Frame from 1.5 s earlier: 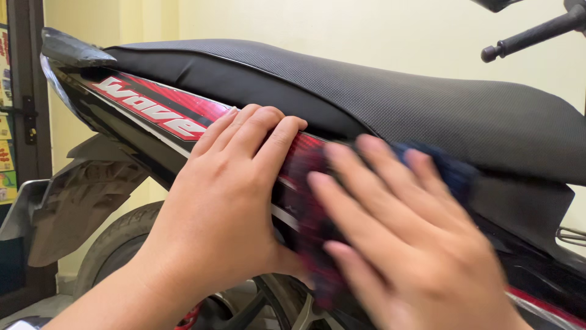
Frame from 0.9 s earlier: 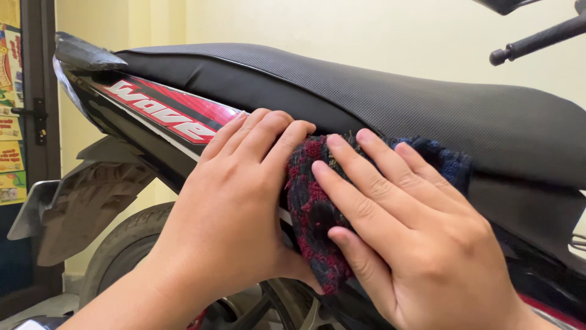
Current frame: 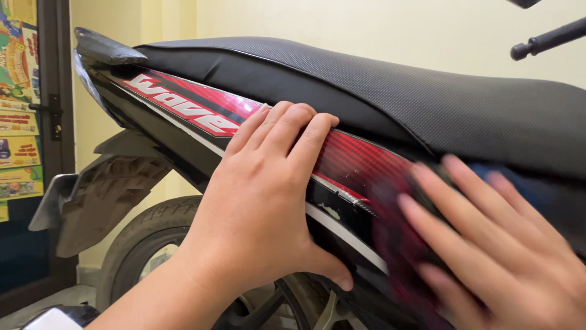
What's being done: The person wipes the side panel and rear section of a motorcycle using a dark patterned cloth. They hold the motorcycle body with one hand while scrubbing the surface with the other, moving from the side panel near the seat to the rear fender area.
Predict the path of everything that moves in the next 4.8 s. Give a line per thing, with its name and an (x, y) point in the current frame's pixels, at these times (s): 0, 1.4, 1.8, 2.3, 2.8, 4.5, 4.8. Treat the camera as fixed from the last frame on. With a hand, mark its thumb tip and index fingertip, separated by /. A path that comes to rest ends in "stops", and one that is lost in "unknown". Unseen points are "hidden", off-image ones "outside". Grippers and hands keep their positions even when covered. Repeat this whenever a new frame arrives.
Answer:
dark patterned cloth: (453, 234) hidden (481, 268) (468, 242) (454, 236) (507, 294) (380, 218)
left hand: (349, 292)/(333, 122) (316, 287)/(330, 119) (317, 289)/(331, 118) (319, 288)/(333, 119) (319, 289)/(330, 120) (324, 295)/(334, 116) (317, 269)/(329, 121)

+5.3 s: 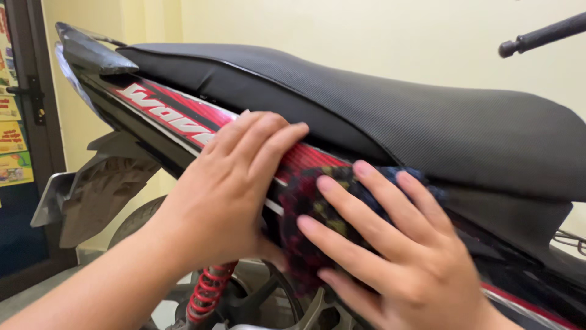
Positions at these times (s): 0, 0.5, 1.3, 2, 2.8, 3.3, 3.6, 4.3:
dark patterned cloth: (353, 215) (321, 196) (424, 279) (349, 240) (440, 265) (444, 265) (323, 188) (405, 247)
left hand: (288, 273)/(304, 131) (280, 230)/(293, 129) (292, 271)/(284, 121) (286, 244)/(285, 123) (293, 268)/(284, 123) (291, 272)/(282, 123) (281, 230)/(283, 127) (288, 275)/(276, 126)
right hand: (327, 272)/(309, 229) (293, 246)/(277, 206) (384, 309)/(365, 277) (341, 284)/(310, 263) (408, 291)/(408, 238) (435, 293)/(420, 252) (307, 221)/(288, 178) (386, 289)/(373, 239)

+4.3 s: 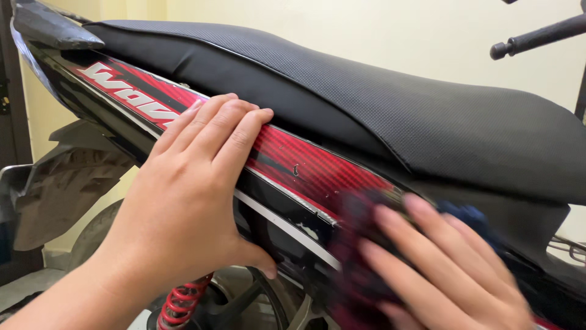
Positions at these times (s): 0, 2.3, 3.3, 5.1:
dark patterned cloth: (407, 252) (446, 299) (446, 269) (355, 228)
left hand: (274, 282)/(264, 114) (275, 277)/(267, 108) (277, 271)/(271, 107) (274, 266)/(267, 107)
right hand: (386, 300)/(370, 243) (390, 325)/(357, 294) (424, 290)/(410, 246) (344, 291)/(295, 254)

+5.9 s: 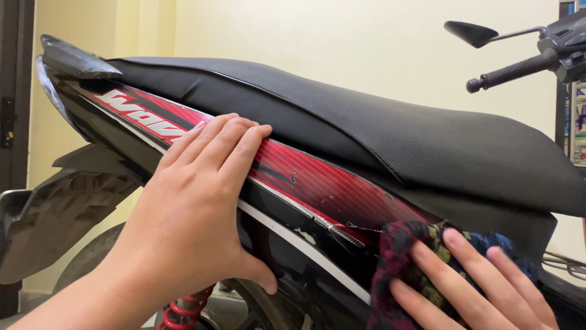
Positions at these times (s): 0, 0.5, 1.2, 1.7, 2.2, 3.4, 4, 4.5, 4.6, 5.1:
dark patterned cloth: (449, 275) (446, 279) (405, 247) hidden hidden (368, 245) (360, 215) (381, 230) (341, 209) (345, 214)
left hand: (272, 299)/(264, 128) (275, 296)/(267, 130) (278, 297)/(270, 130) (283, 296)/(274, 132) (289, 295)/(278, 131) (279, 280)/(275, 133) (286, 295)/(275, 132) (288, 288)/(279, 134) (280, 262)/(281, 137) (295, 292)/(281, 136)
right hand: (424, 300)/(384, 270) (440, 311)/(385, 271) (376, 290)/(352, 228) unknown

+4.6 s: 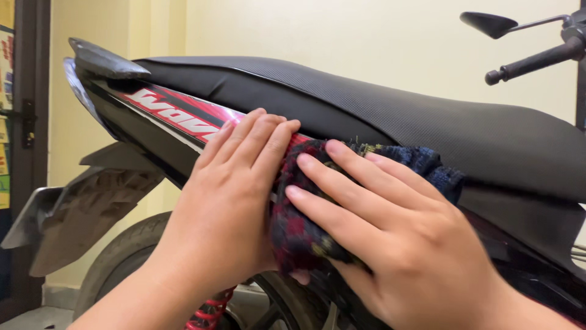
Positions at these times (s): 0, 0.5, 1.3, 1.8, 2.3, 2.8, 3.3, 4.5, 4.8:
dark patterned cloth: (357, 197) (361, 202) (452, 219) (482, 225) (516, 250) (584, 254) outside outside (564, 243)
left hand: (295, 252)/(295, 128) (310, 282)/(295, 127) (280, 284)/(286, 119) outside (540, 305)/(542, 226) outside outside outside outside
right hand: (328, 250)/(301, 199) (345, 248)/(310, 201) (440, 279)/(384, 231) (483, 273)/(463, 226) outside outside outside outside outside

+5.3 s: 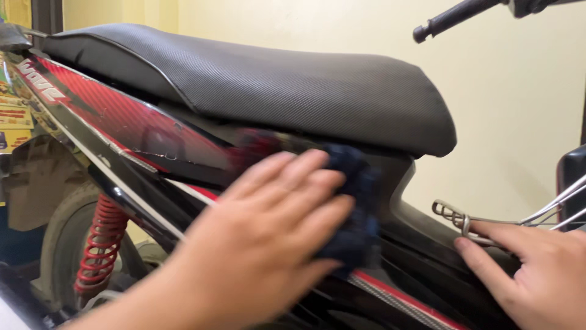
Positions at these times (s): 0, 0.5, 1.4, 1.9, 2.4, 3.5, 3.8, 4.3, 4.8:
dark patterned cloth: (311, 192) (316, 196) (357, 205) (385, 217) (403, 215) (395, 271) (259, 232) (296, 194) (337, 205)
left hand: (340, 268)/(351, 206) (340, 264)/(354, 203) (374, 272)/(386, 210) (409, 284)/(411, 220) (434, 286)/(423, 226) (373, 307)/(417, 303) (274, 293)/(294, 294) (307, 272)/(336, 197) (351, 286)/(378, 211)
right hand: (464, 241)/(467, 229) (460, 296)/(481, 242) (464, 301)/(487, 249) (463, 303)/(488, 247) (465, 307)/(488, 243) (471, 303)/(482, 245) (463, 298)/(482, 245) (468, 297)/(486, 248) (468, 297)/(489, 250)

